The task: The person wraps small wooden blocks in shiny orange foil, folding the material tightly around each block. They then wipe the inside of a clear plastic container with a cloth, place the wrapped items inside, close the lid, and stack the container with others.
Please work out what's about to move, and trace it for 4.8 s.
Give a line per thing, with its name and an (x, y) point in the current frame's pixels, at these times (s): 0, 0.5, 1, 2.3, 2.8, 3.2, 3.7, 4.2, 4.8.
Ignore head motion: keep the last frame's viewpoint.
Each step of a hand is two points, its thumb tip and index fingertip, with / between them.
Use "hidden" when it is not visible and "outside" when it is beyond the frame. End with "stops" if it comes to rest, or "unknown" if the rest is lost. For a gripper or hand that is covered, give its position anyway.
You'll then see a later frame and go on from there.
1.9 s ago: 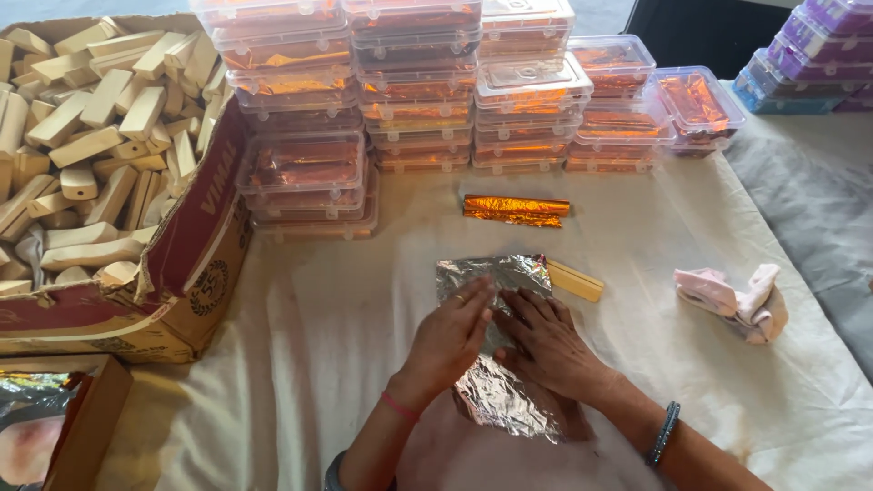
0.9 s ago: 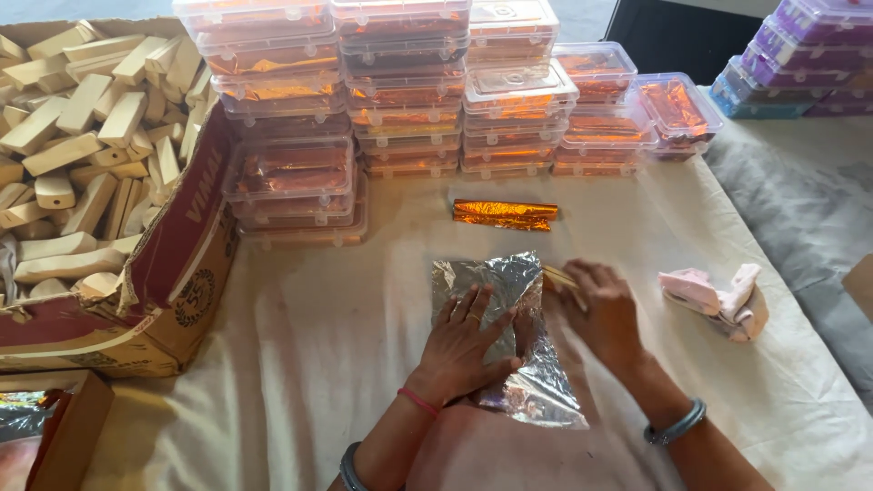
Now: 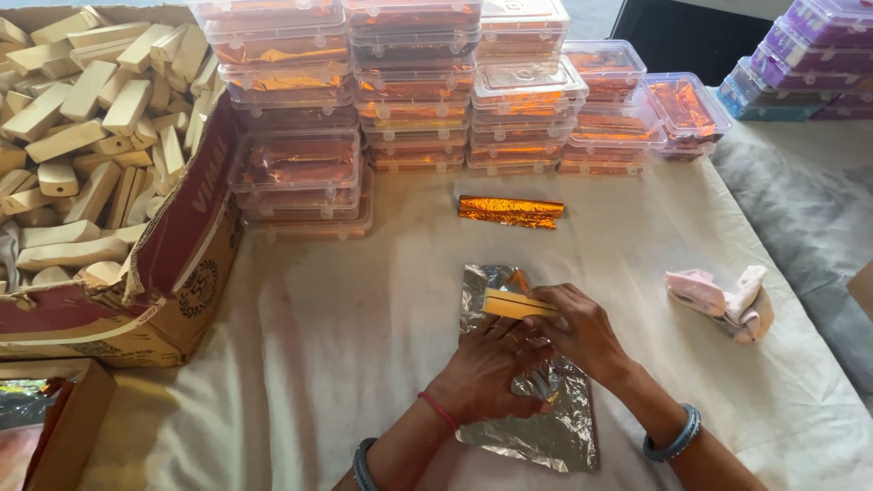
small wooden block: (520, 307) (570, 269) (492, 325) (522, 304) (521, 308) (524, 312) (524, 312) (524, 312) hidden
left hand: (547, 412)/(554, 348) (552, 419)/(560, 348) (541, 416)/(539, 360) (553, 431)/(559, 359) (552, 430)/(560, 360) (555, 429)/(560, 359) (555, 430)/(562, 359) (557, 426)/(555, 362) (506, 340)/(519, 306)
right hand: (528, 320)/(534, 292) (571, 282)/(585, 267) (500, 337)/(505, 315) (529, 311)/(529, 288) (531, 310)/(533, 289) (554, 285)/(552, 262) (565, 301)/(556, 292) (564, 318)/(559, 309) (563, 325)/(564, 317)

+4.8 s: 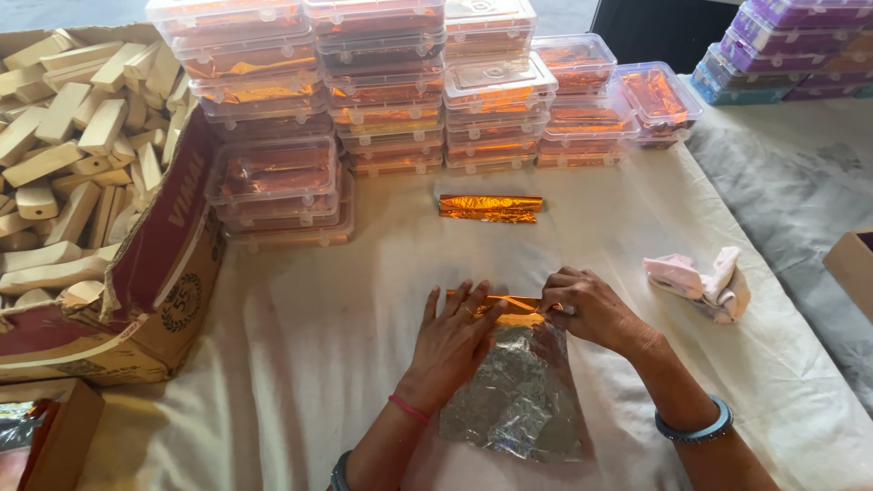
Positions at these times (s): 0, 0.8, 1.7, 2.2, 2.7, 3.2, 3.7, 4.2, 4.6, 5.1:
orange and silver foil sheet: (510, 371) (508, 346) (512, 348) (511, 308) (515, 333) stops
left hand: (491, 336)/(502, 301) (479, 332)/(486, 308) (475, 294)/(480, 276) (470, 290)/(472, 270) (531, 334)/(528, 313) (530, 381)/(515, 372) (526, 380)/(520, 370) (526, 393)/(524, 367) (560, 420)/(552, 357) (552, 425)/(553, 366)
right hand: (547, 318)/(548, 309) (537, 299)/(538, 278) (535, 303)/(536, 277) (541, 297)/(535, 270) (540, 298)/(534, 273) (540, 302)/(536, 278) (529, 315)/(525, 274) (530, 300)/(527, 284) (524, 309)/(523, 296) (529, 312)/(521, 287)

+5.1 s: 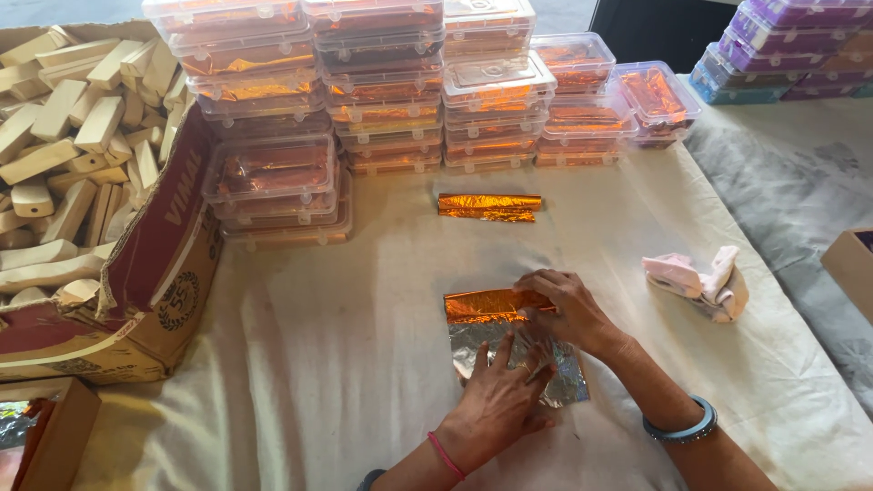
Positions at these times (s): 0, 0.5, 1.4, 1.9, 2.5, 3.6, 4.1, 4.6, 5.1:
orange and silver foil sheet: (510, 338) (505, 335) (505, 319) (505, 320) (502, 322) (502, 317) (497, 315) stops
left hand: (550, 426)/(551, 366) (551, 418)/(551, 358) (557, 419)/(559, 362) (558, 419)/(558, 362) (560, 421)/(557, 358) (559, 420)/(551, 352) (560, 415)/(546, 347) (560, 413)/(542, 343) (556, 419)/(551, 355)
right hand: (527, 313)/(519, 288) (518, 313)/(516, 286) (527, 296)/(531, 285) (532, 306)/(527, 292) (523, 315)/(516, 300) (528, 315)/(524, 305) (519, 310)/(515, 291) (521, 319)/(509, 303) (514, 336)/(503, 328)

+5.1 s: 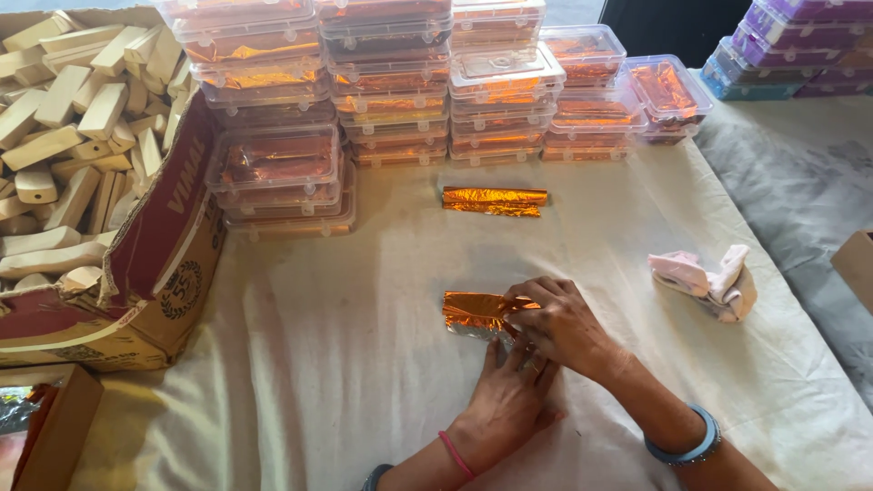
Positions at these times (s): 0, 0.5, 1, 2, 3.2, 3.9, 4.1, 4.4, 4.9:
orange and silver foil sheet: (498, 315) (501, 314) (499, 323) (500, 241) (510, 223) stops
left hand: (559, 414)/(555, 351) (558, 422)/(561, 362) (564, 441)/(568, 378) (550, 401)/(567, 381) (552, 429)/(564, 383) (498, 438)/(518, 412) (441, 466)/(446, 435) (301, 489)/(293, 436) outside
right hand: (518, 330)/(508, 322) (520, 323)/(514, 296) (527, 327)/(513, 308) (520, 246)/(509, 233) (552, 234)/(555, 210) (564, 227)/(571, 211) (560, 227)/(567, 212) (560, 230)/(566, 218) (570, 227)/(572, 219)

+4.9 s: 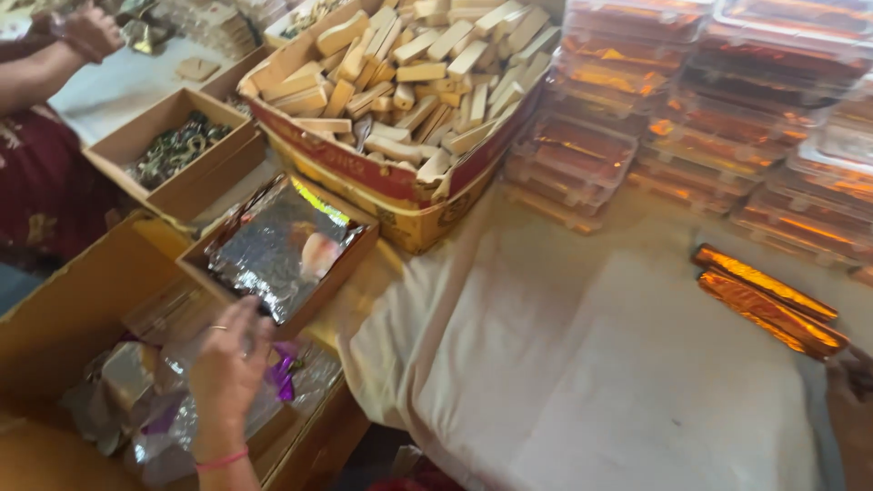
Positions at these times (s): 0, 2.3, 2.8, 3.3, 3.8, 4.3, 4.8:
pale pink cloth: outside outside outside outside outside outside (732, 338)
clear plastic container with hinged lid: hidden hidden hidden (471, 353) (688, 374) (698, 375) (700, 377)
right hand: (833, 364)/(842, 357) (840, 378)/(849, 365) (838, 375)/(846, 363) (835, 379)/(847, 359) outside (846, 458)/outside (693, 353)/(707, 326)

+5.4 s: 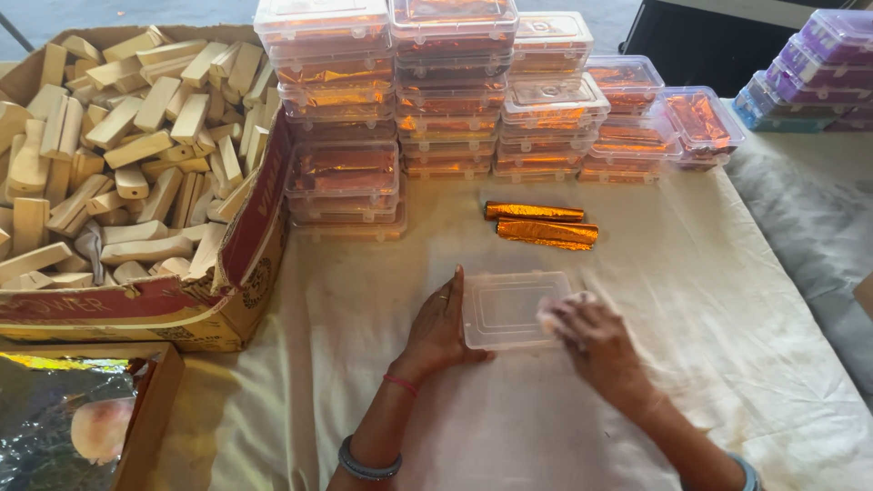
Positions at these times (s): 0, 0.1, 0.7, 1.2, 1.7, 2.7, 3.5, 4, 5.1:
pale pink cloth: (567, 316) (574, 298) (561, 280) (629, 298) (632, 319) (632, 319) (632, 319) (632, 319) (601, 313)
clear plastic container with hinged lid: (518, 311) (519, 309) (518, 311) (520, 311) (479, 315) (486, 306) (491, 309) (491, 308) (478, 307)
left hand: (490, 358)/(454, 265) (490, 358)/(456, 265) (490, 359)/(455, 267) (479, 340)/(462, 270) (435, 293)/(420, 266) (467, 366)/(447, 277) (475, 362)/(459, 288) (472, 356)/(456, 288) (422, 286)/(430, 282)
right hand: (557, 335)/(545, 315) (569, 310)/(566, 284) (525, 288)/(519, 274) (613, 304)/(619, 275) (542, 355)/(525, 334) (520, 330)/(526, 294) (530, 335)/(548, 279) (535, 330)/(550, 286) (615, 326)/(653, 292)

